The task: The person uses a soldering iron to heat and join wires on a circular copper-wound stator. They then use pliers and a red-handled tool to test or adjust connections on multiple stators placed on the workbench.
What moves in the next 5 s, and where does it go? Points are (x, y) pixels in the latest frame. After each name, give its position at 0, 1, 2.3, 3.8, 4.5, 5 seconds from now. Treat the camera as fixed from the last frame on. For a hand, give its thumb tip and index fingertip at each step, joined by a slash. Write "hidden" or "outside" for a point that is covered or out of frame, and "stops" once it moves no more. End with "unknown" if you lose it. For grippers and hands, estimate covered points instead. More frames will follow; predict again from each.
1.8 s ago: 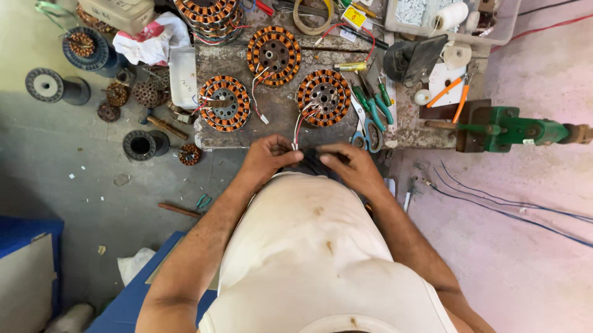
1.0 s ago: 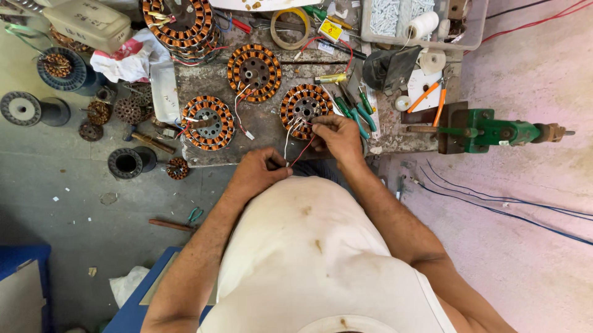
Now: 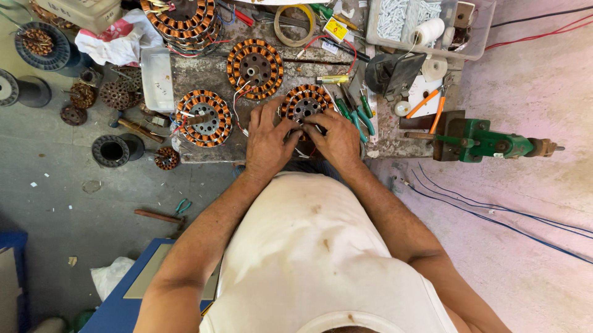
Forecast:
left hand: (297, 136)/(295, 126) (302, 133)/(301, 125) (301, 133)/(299, 124) (305, 135)/(305, 126) (292, 154)/(283, 143) (297, 157)/(297, 157)
right hand: (306, 128)/(307, 120) (317, 136)/(322, 128) (311, 134)/(313, 125) (319, 137)/(323, 108) (320, 154)/(322, 145) (304, 174)/(307, 164)

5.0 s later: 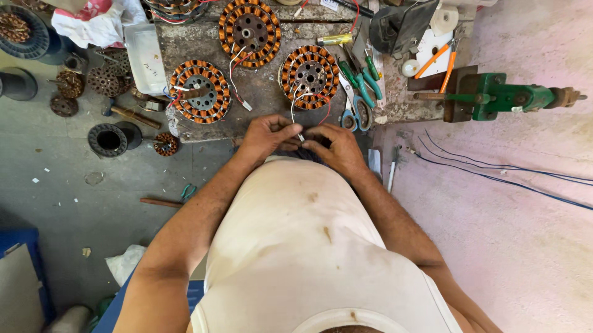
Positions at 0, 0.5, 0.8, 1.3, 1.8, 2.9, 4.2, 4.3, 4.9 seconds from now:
copper-wound stator with red and white leads: (309, 77) (309, 77) (309, 77) (309, 77) (302, 78) (301, 84) stops
left hand: (296, 128)/(296, 129) (293, 128)/(295, 126) (295, 135)/(296, 120) (290, 114)/(283, 98) (294, 117)/(283, 113) (295, 103)/(290, 89) (292, 99)/(290, 88) (290, 100)/(289, 82) (274, 115)/(271, 101)
right hand: (305, 144)/(308, 134) (309, 141)/(309, 138) (306, 142)/(308, 138) (310, 132)/(309, 124) (303, 106)/(302, 112) (313, 92)/(313, 83) (303, 98)/(303, 87) (302, 97)/(302, 87) (327, 88)/(329, 67)

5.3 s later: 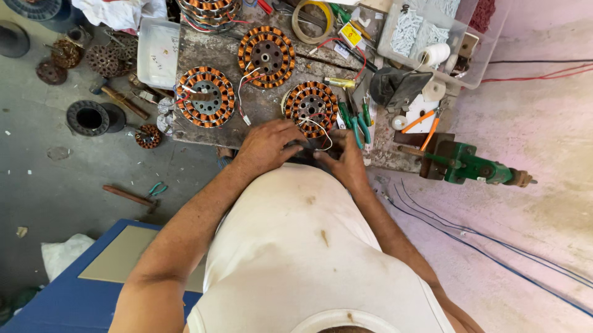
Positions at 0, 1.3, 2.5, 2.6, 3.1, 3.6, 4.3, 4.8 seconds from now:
yellow lighter: (339, 82) (339, 82) (339, 82) (339, 82) (339, 82) (339, 82) (335, 72) (326, 78)
left hand: (300, 151)/(300, 140) (297, 122)/(296, 104) (292, 120)/(289, 113) (292, 120)/(289, 113) (292, 123)/(288, 109) (294, 124)/(290, 103) (332, 86)/(333, 75) (332, 86)/(329, 78)
right hand: (317, 154)/(332, 134) (306, 121)/(307, 105) (300, 120)/(304, 110) (299, 119)/(305, 111) (297, 118)/(301, 109) (346, 113)/(338, 89) (353, 73)/(352, 76) (341, 83)/(350, 77)

